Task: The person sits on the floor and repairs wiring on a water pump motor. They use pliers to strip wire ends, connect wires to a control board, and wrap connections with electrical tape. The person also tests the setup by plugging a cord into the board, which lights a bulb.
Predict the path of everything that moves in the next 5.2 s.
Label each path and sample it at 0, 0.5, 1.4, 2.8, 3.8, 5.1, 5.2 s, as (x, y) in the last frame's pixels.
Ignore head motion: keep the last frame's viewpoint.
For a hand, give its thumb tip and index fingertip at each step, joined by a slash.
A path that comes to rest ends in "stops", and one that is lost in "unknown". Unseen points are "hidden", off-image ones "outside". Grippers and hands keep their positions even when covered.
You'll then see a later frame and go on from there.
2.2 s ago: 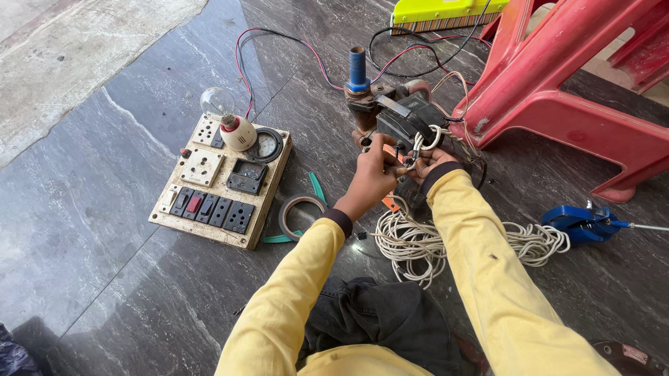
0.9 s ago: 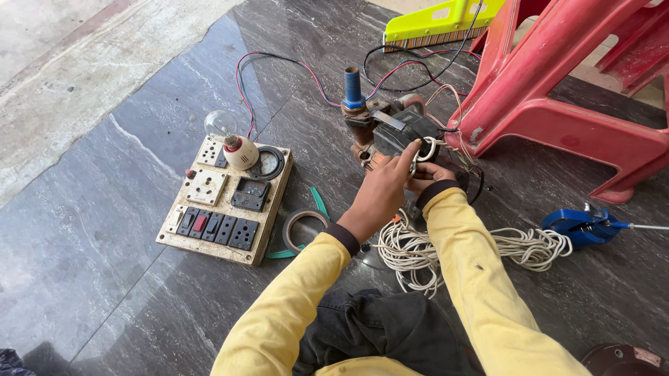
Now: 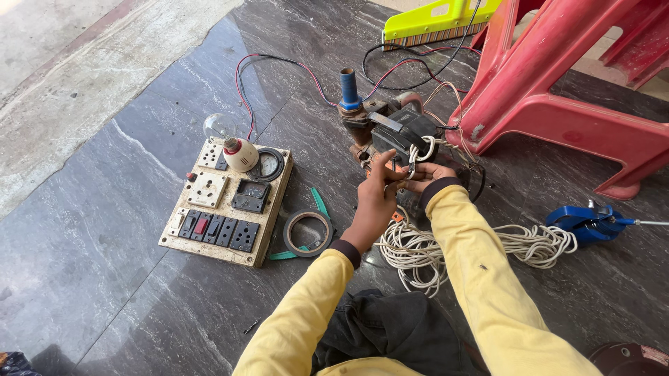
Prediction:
cream switchboard with light bulb: (228, 202) (228, 202) (228, 202) (228, 202) (235, 213) (251, 223) (244, 227)
coiled white electrical cord: (423, 249) (423, 249) (437, 242) (369, 269) (362, 265) (386, 268) (381, 266)
left hand: (393, 184)/(392, 151) (392, 215)/(379, 182) (400, 258)/(378, 239) (337, 269)/(319, 246) (250, 279)/(236, 233) (263, 282)/(229, 253) (265, 280)/(230, 255)
right hand: (398, 179)/(398, 161) (364, 267)/(373, 236) (425, 234)/(438, 234) (344, 254)/(352, 248) (340, 266)/(350, 258) (387, 241)/(402, 238) (375, 241)/(390, 237)

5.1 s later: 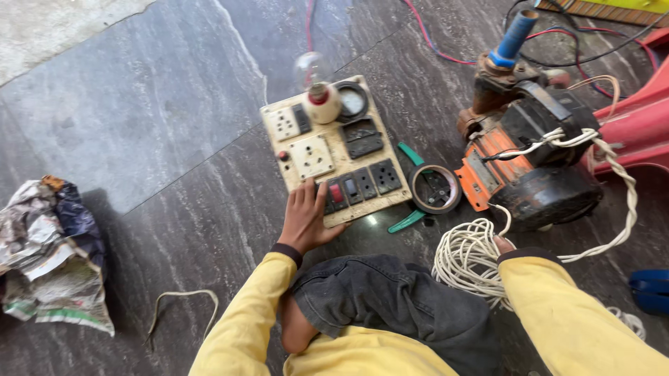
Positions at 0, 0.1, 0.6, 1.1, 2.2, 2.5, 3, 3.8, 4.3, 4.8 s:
cream switchboard with light bulb: (336, 153) (327, 153) (321, 151) (325, 170) (326, 186) (326, 186) (326, 186) (331, 178) (307, 190) (302, 196)
coiled white electrical cord: (476, 261) (473, 258) (483, 266) (466, 259) (422, 243) (423, 240) (430, 237) (442, 233) (437, 243) (428, 242)
left hand: (346, 223)/(323, 179) (348, 222)/(323, 181) (382, 202)/(349, 171) (369, 204)/(340, 182) (271, 223)/(232, 198) (440, 329)/(432, 300) (459, 219)/(460, 231) (402, 203)/(362, 155) (351, 244)/(332, 181) (324, 262)/(324, 218)
right hand: (482, 232)/(496, 234) (469, 227)/(482, 228) (422, 224)/(434, 224) (472, 245)/(483, 242) (422, 235)/(431, 230) (433, 242)/(442, 237) (441, 173)/(447, 170) (434, 216)/(438, 219) (408, 223)/(410, 224) (399, 221)/(407, 223)

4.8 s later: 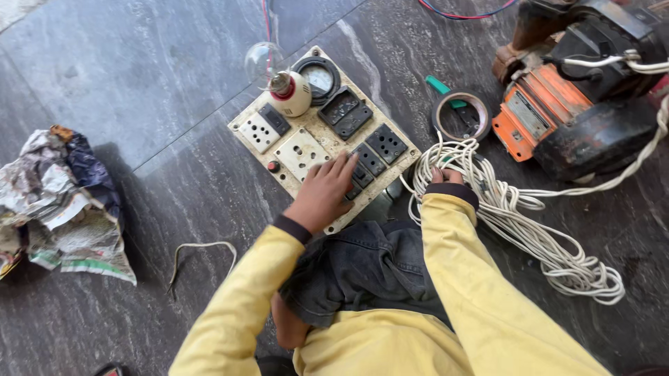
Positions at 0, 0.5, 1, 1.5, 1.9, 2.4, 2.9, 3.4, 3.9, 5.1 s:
coiled white electrical cord: (465, 186) (469, 182) (470, 173) (450, 176) (454, 175) (441, 176) (442, 175) (440, 174) (440, 175) (474, 179)
left hand: (353, 204)/(355, 154) (426, 182)/(421, 204) (410, 174)/(423, 187) (404, 157)/(407, 158) (401, 158)/(405, 160) (402, 158)/(403, 157) (400, 155)/(400, 155) (400, 154)/(396, 156) (402, 154)/(396, 156) (345, 212)/(328, 156)
right hand: (433, 164)/(440, 168) (442, 164)/(446, 168) (433, 156)/(432, 172) (445, 129)/(432, 138) (424, 120)/(417, 133) (401, 153)/(408, 158) (403, 148)/(403, 155) (404, 137)/(393, 141) (400, 139)/(395, 146) (439, 149)/(427, 172)

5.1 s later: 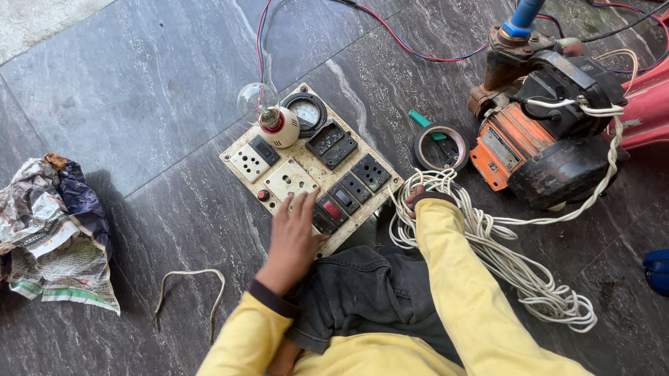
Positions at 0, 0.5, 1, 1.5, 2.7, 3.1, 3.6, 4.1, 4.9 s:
cream switchboard with light bulb: (311, 170) (336, 144) (344, 131) stops
coiled white electrical cord: (450, 209) (446, 207) (461, 202) (489, 222) (398, 170) (394, 169) (377, 160) stops
left hand: (327, 241)/(312, 189) (389, 203)/(354, 150) (457, 237)/(454, 226) (569, 220)/(563, 197) (331, 183)/(306, 173) (308, 180)/(284, 175) (286, 182)/(259, 179) (285, 175)/(258, 171) (282, 173)/(260, 165)
right hand: (417, 181)/(407, 201) (438, 193)/(429, 200) (446, 185)/(433, 197) (567, 179)/(558, 182) (331, 167)/(335, 172) (313, 163)/(321, 159) (295, 153)/(296, 147) (283, 161)/(287, 163) (281, 164)/(293, 160)

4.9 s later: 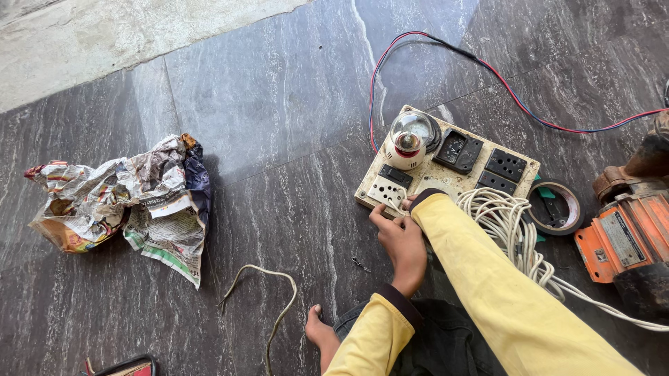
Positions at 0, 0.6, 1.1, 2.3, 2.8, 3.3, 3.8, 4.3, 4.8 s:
left hand: (405, 214)/(384, 201) (409, 207)/(387, 197) (410, 208)/(387, 195) (404, 216)/(382, 202) (408, 211)/(384, 197) (407, 209)/(385, 195) (410, 206)/(388, 197) (405, 195)/(390, 193) (405, 194)/(391, 195)

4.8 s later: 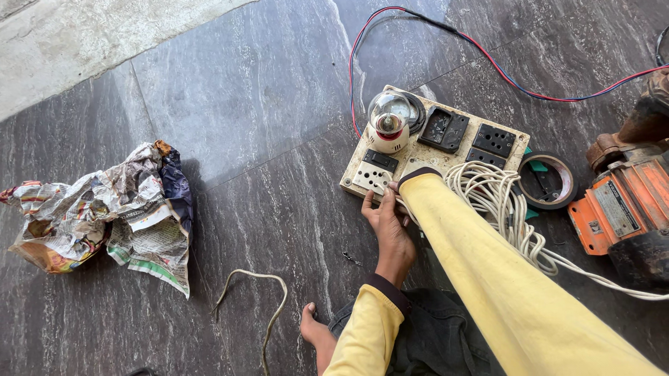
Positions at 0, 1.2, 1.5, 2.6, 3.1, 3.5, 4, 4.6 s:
coiled white electrical cord: (490, 201) (488, 198) (485, 199) (487, 196) (489, 202) (494, 201) (517, 201) (539, 208)
left hand: (384, 181)/(372, 183) (388, 182)/(387, 196) (387, 182)/(383, 194) (386, 183)/(384, 194) (387, 184)/(388, 194) (392, 182)/(402, 191) (414, 180)/(421, 187) (466, 198)/(462, 205)

